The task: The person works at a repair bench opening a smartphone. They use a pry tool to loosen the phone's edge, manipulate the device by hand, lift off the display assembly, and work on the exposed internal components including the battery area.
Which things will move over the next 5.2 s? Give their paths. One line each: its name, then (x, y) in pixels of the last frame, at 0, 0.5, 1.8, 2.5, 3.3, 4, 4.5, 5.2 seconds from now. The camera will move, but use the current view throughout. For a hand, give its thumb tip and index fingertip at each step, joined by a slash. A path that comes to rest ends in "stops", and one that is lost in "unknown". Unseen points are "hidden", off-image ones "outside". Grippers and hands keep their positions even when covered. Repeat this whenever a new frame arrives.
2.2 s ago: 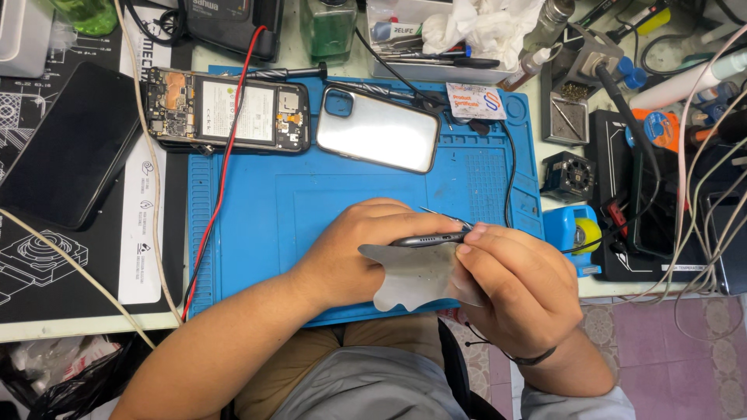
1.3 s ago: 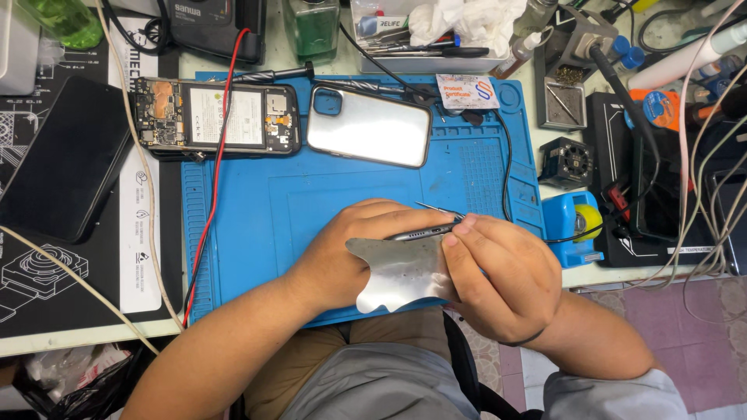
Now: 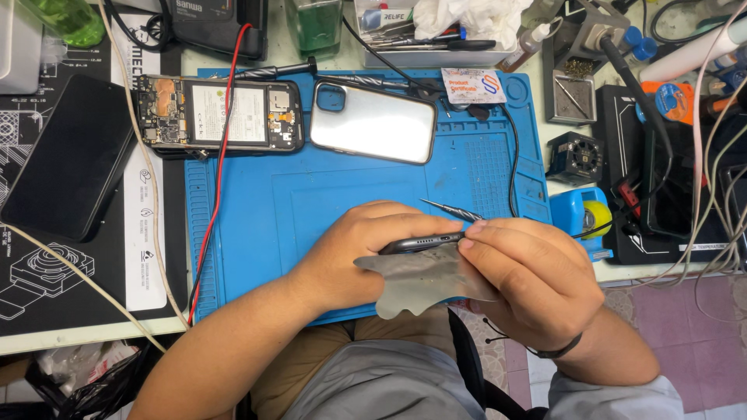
dark gray smartphone: (423, 244) (422, 245) (412, 248) (414, 245) (397, 246) (395, 265) (391, 270) (401, 286)
thin metal pry sheet: (424, 278) (424, 277) (419, 267) (403, 283) (376, 300) (382, 282) (381, 264) (385, 266)
left hand: (421, 277)/(455, 227) (419, 278)/(456, 230) (433, 276)/(452, 241) (428, 283)/(445, 242) (430, 294)/(398, 242) (436, 295)/(396, 227) (435, 294)/(364, 262) (428, 295)/(386, 279)
right hand: (454, 260)/(469, 244) (451, 271)/(469, 246) (450, 267)/(462, 258) (448, 279)/(453, 268) (427, 286)/(433, 283) (436, 284)/(440, 277) (423, 280)/(444, 275) (426, 289)/(450, 280)

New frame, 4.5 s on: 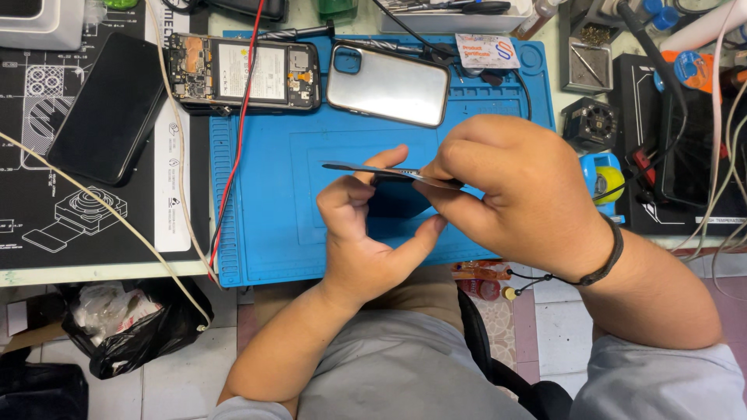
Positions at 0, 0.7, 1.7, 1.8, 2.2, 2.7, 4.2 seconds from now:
dark gray smartphone: (398, 195) (407, 204) (413, 208) (411, 210) (432, 198) stops
thin metal pry sheet: (389, 174) (392, 175) (392, 177) (392, 182) (480, 42) (452, 8) hidden
left hand: (440, 222)/(373, 182) (432, 221)/(393, 187) (435, 224)/(406, 199) (448, 224)/(408, 199) (476, 211)/(406, 189) (471, 204)/(410, 193) (457, 212)/(410, 190)
right hand: (427, 191)/(446, 182) (430, 199)/(452, 188) (431, 203)/(460, 193) (434, 205)/(455, 195) (504, 94)/(515, 95) (460, 15)/outside (457, 204)/(475, 197)

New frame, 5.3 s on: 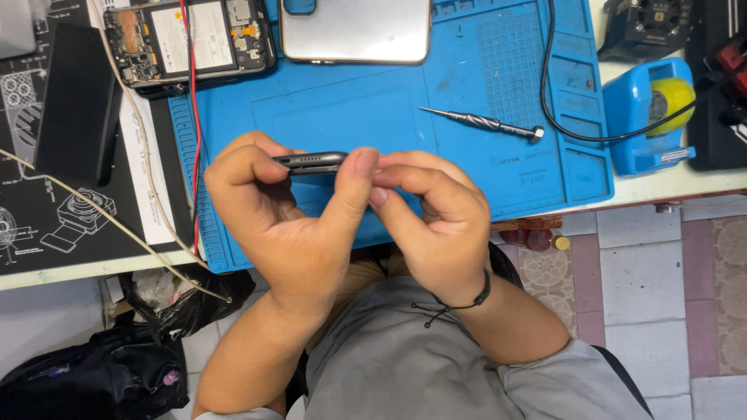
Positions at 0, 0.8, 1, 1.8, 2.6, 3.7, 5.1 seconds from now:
dark gray smartphone: (317, 165) (313, 175) (314, 174) (300, 176) (300, 176) (386, 159) (393, 176)
left hand: (365, 165)/(280, 173) (307, 166)/(239, 182) (301, 167)/(234, 183) (260, 162)/(214, 179) (272, 163)/(217, 179) (383, 170)/(331, 131) (356, 169)/(340, 168)
right hand: (375, 192)/(378, 178) (372, 191)/(373, 181) (377, 189)/(378, 182) (382, 188)/(382, 181) (387, 192)/(391, 184) (436, 203)/(446, 171) (460, 188)/(467, 179)

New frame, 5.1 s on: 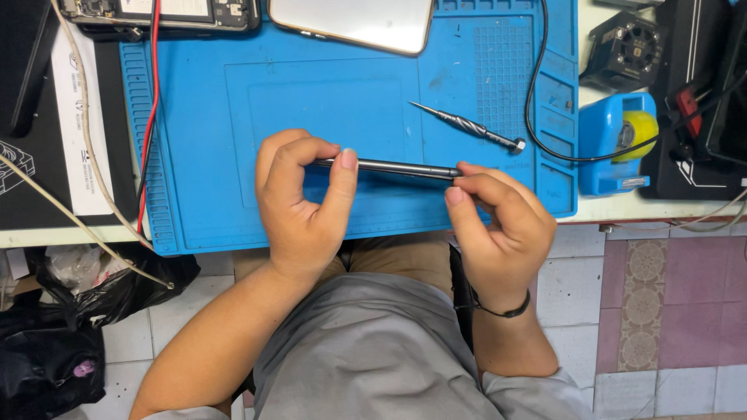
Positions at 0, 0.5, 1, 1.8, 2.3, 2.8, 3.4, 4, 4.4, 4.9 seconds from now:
dark gray smartphone: (388, 169) (368, 171) (349, 165) (328, 162) (297, 150) (314, 153) (327, 148) (331, 128) (310, 144) (309, 148)
left hand: (349, 156)/(333, 153) (328, 157)/(321, 155) (300, 160)/(316, 150) (292, 163)/(311, 148) (225, 188)/(274, 123) (219, 200)/(279, 114) (269, 155)/(281, 108) (312, 203)/(264, 33) (322, 196)/(257, 62) (324, 196)/(260, 68)
right hand: (454, 190)/(463, 181) (404, 189)/(412, 183) (376, 181)/(383, 178) (335, 179)/(336, 172) (297, 166)/(299, 162) (274, 167)/(275, 152) (333, 188)/(331, 122) (355, 214)/(355, 90) (337, 219)/(333, 126) (338, 220)/(328, 127)

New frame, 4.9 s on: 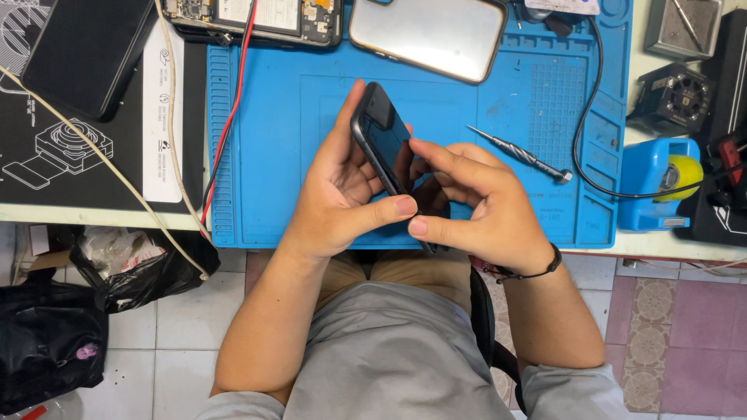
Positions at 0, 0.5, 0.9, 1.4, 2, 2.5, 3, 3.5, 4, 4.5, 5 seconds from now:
left hand: (409, 207)/(360, 85) (408, 204)/(363, 83) (408, 207)/(363, 84) (394, 186)/(356, 79) (396, 194)/(367, 89) (394, 194)/(366, 90) unknown
right hand: (415, 231)/(415, 144) (415, 225)/(416, 143) (414, 226)/(416, 146) (410, 228)/(413, 146) (401, 214)/(403, 137) stops

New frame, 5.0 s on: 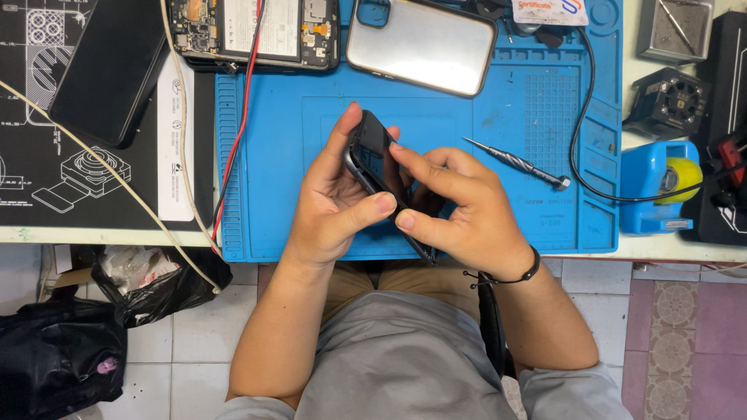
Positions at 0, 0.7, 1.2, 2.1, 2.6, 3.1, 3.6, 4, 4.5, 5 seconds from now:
dark gray smartphone: (388, 176) (387, 176) (386, 175) (387, 178) (386, 183) (384, 180) (385, 178) (400, 179) (421, 190) (414, 188)
left hand: (390, 202)/(358, 108) (388, 201)/(358, 108) (388, 202)/(356, 107) (406, 240)/(360, 123) (406, 248)/(364, 118) (400, 246)/(369, 109) (404, 242)/(367, 114) (413, 247)/(387, 116) (408, 260)/(425, 130) (404, 255)/(419, 125)
right hand: (399, 222)/(396, 153) (399, 224)/(396, 154) (398, 225)/(395, 153) (402, 242)/(400, 149) (399, 252)/(402, 148) (400, 250)/(402, 148) (399, 248)/(401, 148) (417, 238)/(432, 154) (425, 266)/(452, 159) (406, 247)/(430, 185)

